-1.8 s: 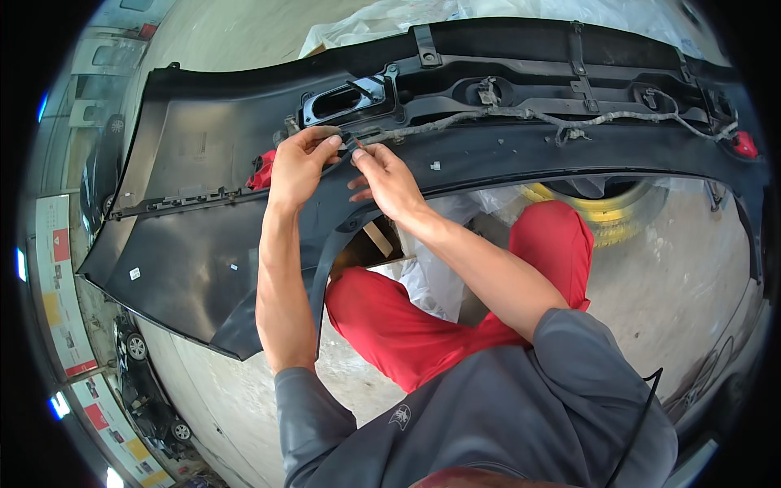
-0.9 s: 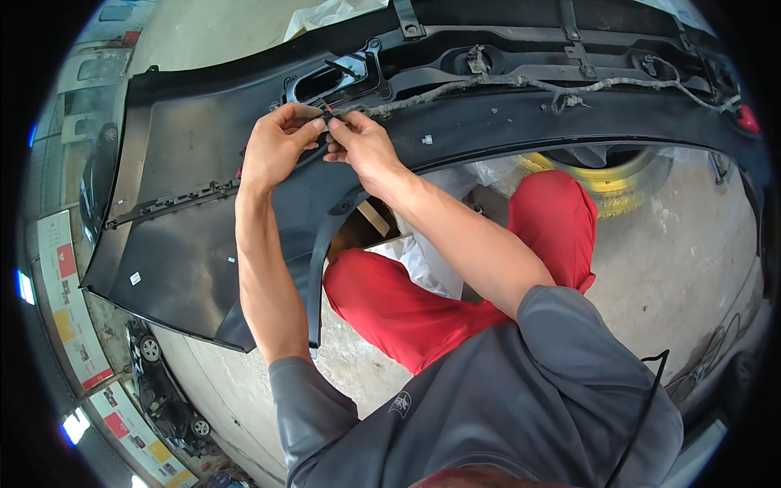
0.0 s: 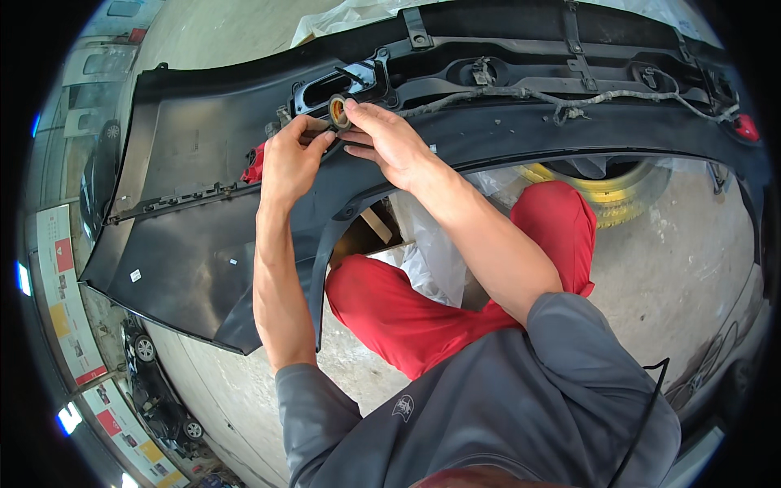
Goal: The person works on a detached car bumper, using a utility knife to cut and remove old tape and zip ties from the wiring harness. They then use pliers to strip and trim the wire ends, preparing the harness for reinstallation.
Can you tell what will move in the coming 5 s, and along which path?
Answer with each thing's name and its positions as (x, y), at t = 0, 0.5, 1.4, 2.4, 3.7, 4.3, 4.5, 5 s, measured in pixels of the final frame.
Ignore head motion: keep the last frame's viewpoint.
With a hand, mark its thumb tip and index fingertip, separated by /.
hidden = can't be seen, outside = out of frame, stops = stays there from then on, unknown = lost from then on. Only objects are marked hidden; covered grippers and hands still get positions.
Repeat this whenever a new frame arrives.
black tape roll with orange core: (340, 112) (345, 137) (330, 142) (354, 135) (337, 144) (314, 148) (308, 149) (335, 139)
gray wiring harness: (515, 91) (517, 92) (519, 93) (515, 93) (519, 93) (560, 102) (547, 92) (567, 101)
left hand: (328, 135)/(324, 127) (327, 125)/(328, 119) (324, 129)/(327, 121) (330, 145)/(328, 132) (329, 134)/(332, 129) (312, 131)/(322, 128) (302, 133)/(307, 132) (318, 145)/(316, 137)
right hand: (347, 101)/(337, 114) (354, 133)/(348, 144) (338, 135)/(335, 132) (350, 107)/(347, 119) (346, 133)/(344, 140) (327, 127)/(324, 127) (316, 129)/(314, 128) (335, 115)/(335, 125)

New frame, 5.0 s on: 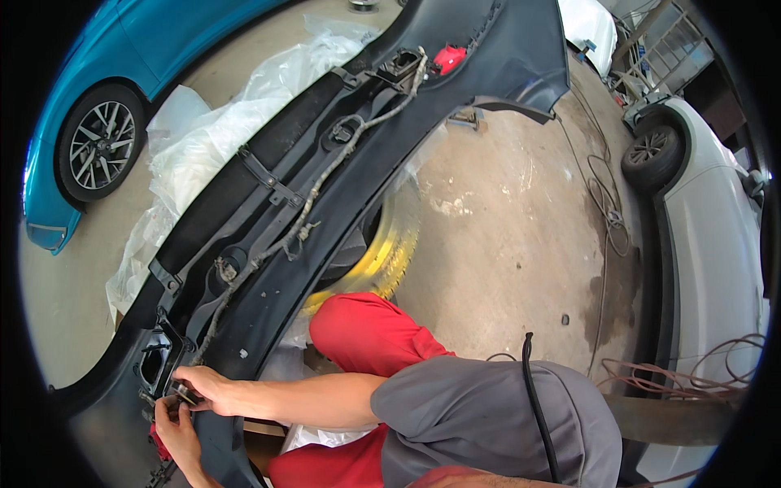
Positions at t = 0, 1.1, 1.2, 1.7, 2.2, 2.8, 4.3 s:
gray wiring harness: (299, 226) (294, 234) (292, 234) (283, 243) (270, 253) (245, 276) (250, 271)
left hand: (180, 405)/(175, 400) (180, 393)/(176, 397) (183, 394)/(178, 398) (182, 390)/(178, 392) (189, 396)/(176, 395) (188, 397)/(174, 381) (190, 402)/(171, 386)
right hand: (172, 377)/(178, 384) (187, 389)/(188, 395) (188, 387)/(187, 390) (184, 381)/(181, 384) (189, 380)/(180, 376) (177, 364)/(181, 371) (185, 375)/(187, 378)

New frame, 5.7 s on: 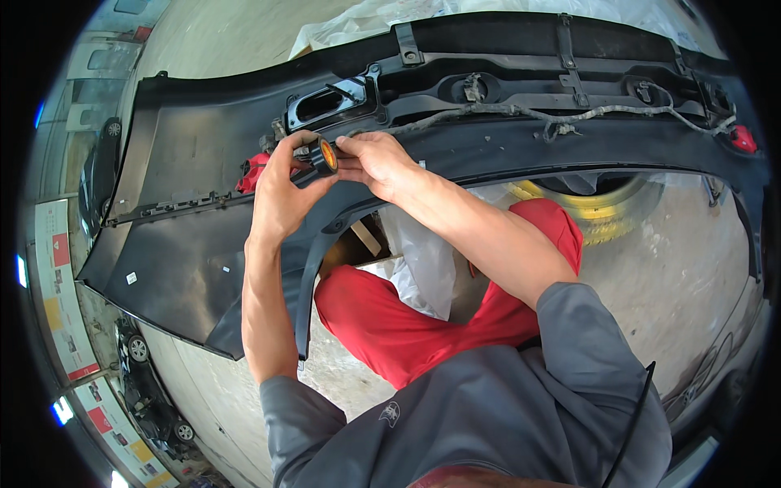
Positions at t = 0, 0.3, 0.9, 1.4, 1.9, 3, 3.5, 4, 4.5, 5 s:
black tape roll with orange core: (322, 157) (337, 173) (346, 171) (343, 175) (330, 171) (326, 129) (313, 136) (312, 164) (320, 176) (333, 182)
left hand: (326, 177)/(311, 134) (339, 195)/(332, 153) (319, 162)/(318, 148) (319, 164)/(318, 154) (316, 161)/(314, 149) (326, 139)/(313, 130) (318, 149)/(303, 124) (317, 191)/(304, 141) (312, 172)/(303, 148) (315, 171)/(315, 152)
right hand: (338, 136)/(332, 147) (330, 138)/(331, 147) (339, 149)/(335, 147) (336, 153)/(338, 151) (335, 153)/(337, 156) (336, 142)/(335, 146) (336, 143)/(338, 153) (331, 141)/(330, 150) (326, 147)/(333, 148) (322, 155)/(331, 145)

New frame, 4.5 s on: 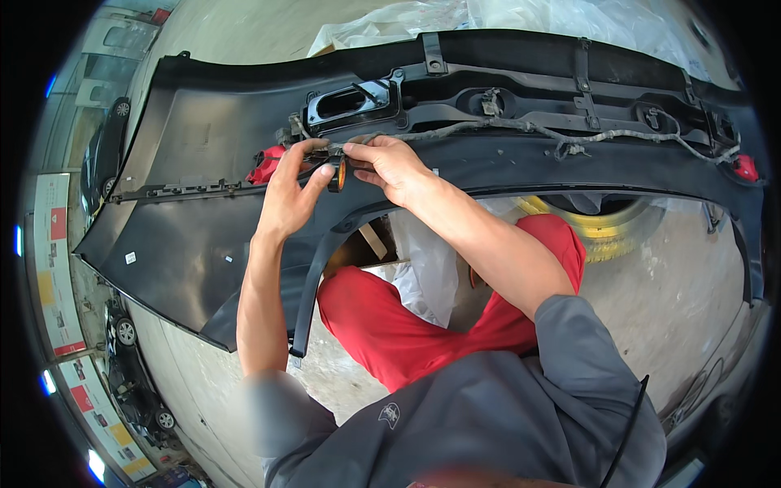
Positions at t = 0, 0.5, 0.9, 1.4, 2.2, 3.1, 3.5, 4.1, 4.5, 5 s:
black tape roll with orange core: (337, 173) (348, 181) (352, 181) (347, 164) (338, 142) (325, 144) (333, 171) (351, 175) (349, 170) (344, 161)
left hand: (330, 169)/(322, 144) (331, 168)/(333, 149) (331, 165)/(330, 152) (332, 157)/(325, 154) (334, 160)/(330, 157) (336, 158)/(320, 127) (345, 195)/(329, 147) (336, 165)/(330, 155) (337, 165)/(327, 158) (341, 169)/(322, 163)
right hand: (345, 145)/(351, 147) (340, 153)/(348, 145) (343, 162)/(344, 146) (345, 158)/(352, 140) (350, 150)/(350, 151) (352, 146)/(352, 151) (350, 139)/(351, 146) (341, 151)/(347, 144) (347, 168)/(348, 145) (346, 171)/(344, 149)

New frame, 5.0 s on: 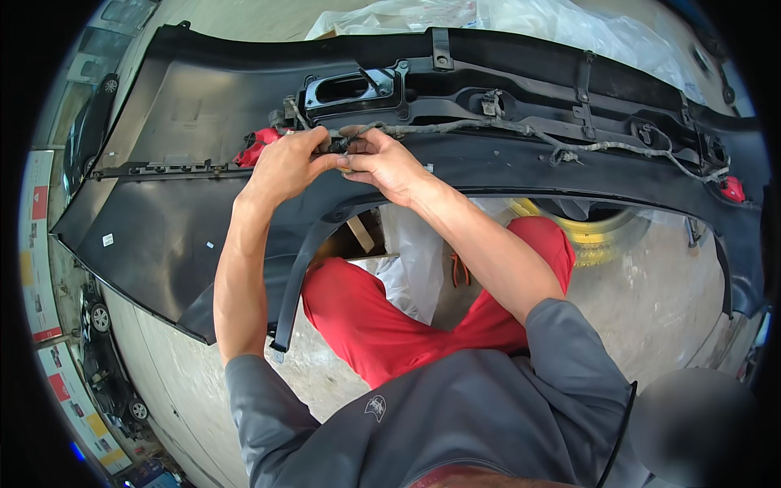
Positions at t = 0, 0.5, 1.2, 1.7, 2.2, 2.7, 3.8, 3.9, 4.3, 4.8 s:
black tape roll with orange core: (340, 148) (356, 154) (338, 142) (333, 137) (319, 112) (332, 122) (351, 164) (351, 155) (367, 152) (368, 145)
gray wiring harness: (525, 128) (527, 129) (524, 129) (521, 128) (518, 128) (524, 129) (521, 128) (521, 128) (479, 124) (461, 123)
left hand: (337, 156)/(317, 148) (339, 150)/(322, 154) (336, 152)/(322, 150) (334, 129)/(316, 124) (333, 117)/(318, 111) (340, 134)/(326, 110) (326, 148)/(323, 143) (328, 149)/(324, 144) (357, 152)/(339, 142) (375, 134)/(359, 136)
right hand: (342, 158)/(340, 136) (342, 160)/(343, 146) (343, 143)/(339, 133) (349, 133)/(343, 130) (349, 130)/(345, 133) (349, 127)/(351, 137) (338, 151)/(345, 154) (341, 150)/(349, 157) (356, 143)/(351, 146) (366, 130)/(359, 136)

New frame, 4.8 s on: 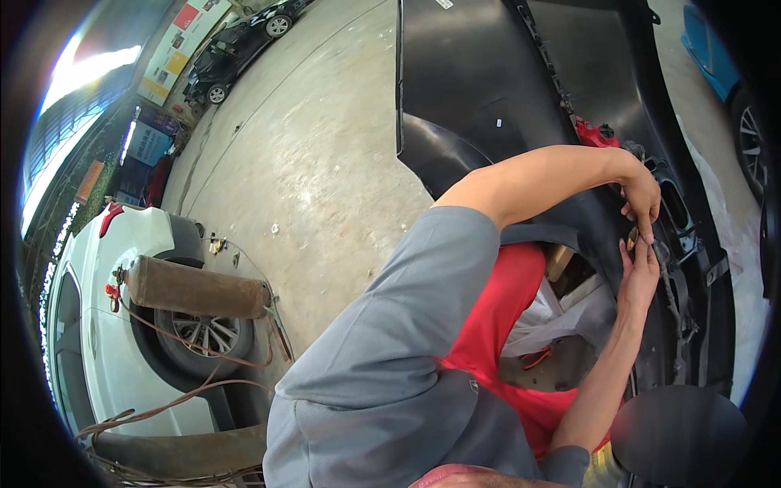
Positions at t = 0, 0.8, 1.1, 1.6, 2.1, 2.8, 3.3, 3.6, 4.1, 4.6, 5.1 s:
black tape roll with orange core: (632, 242) (633, 245) (631, 244) hidden hidden (630, 239) (635, 243) (634, 232) (642, 261) (655, 273) (681, 285)
gray wiring harness: (672, 315) (667, 365) (667, 362) (666, 364) (666, 364) (668, 365) (671, 372) (669, 373) (667, 370) stops
left hand: (647, 248)/(634, 229) (638, 238)/(617, 217) (636, 237)/(617, 220) (633, 237)/(614, 220) (638, 224)/(616, 219) (648, 230)/(623, 222) (655, 225)/(630, 222) (656, 222)/(631, 218) (658, 222)/(631, 218) (639, 221)/(640, 203) (529, 358)/(533, 351)
right hand: (645, 237)/(635, 229) (629, 234)/(626, 238) (628, 235)/(626, 241) (624, 240)/(625, 244) (631, 224)/(616, 229) (647, 226)/(627, 222) (646, 228)/(631, 234) (634, 235)/(624, 233) (660, 260)/(638, 243) (682, 272)/(656, 248) (700, 282)/(687, 269)

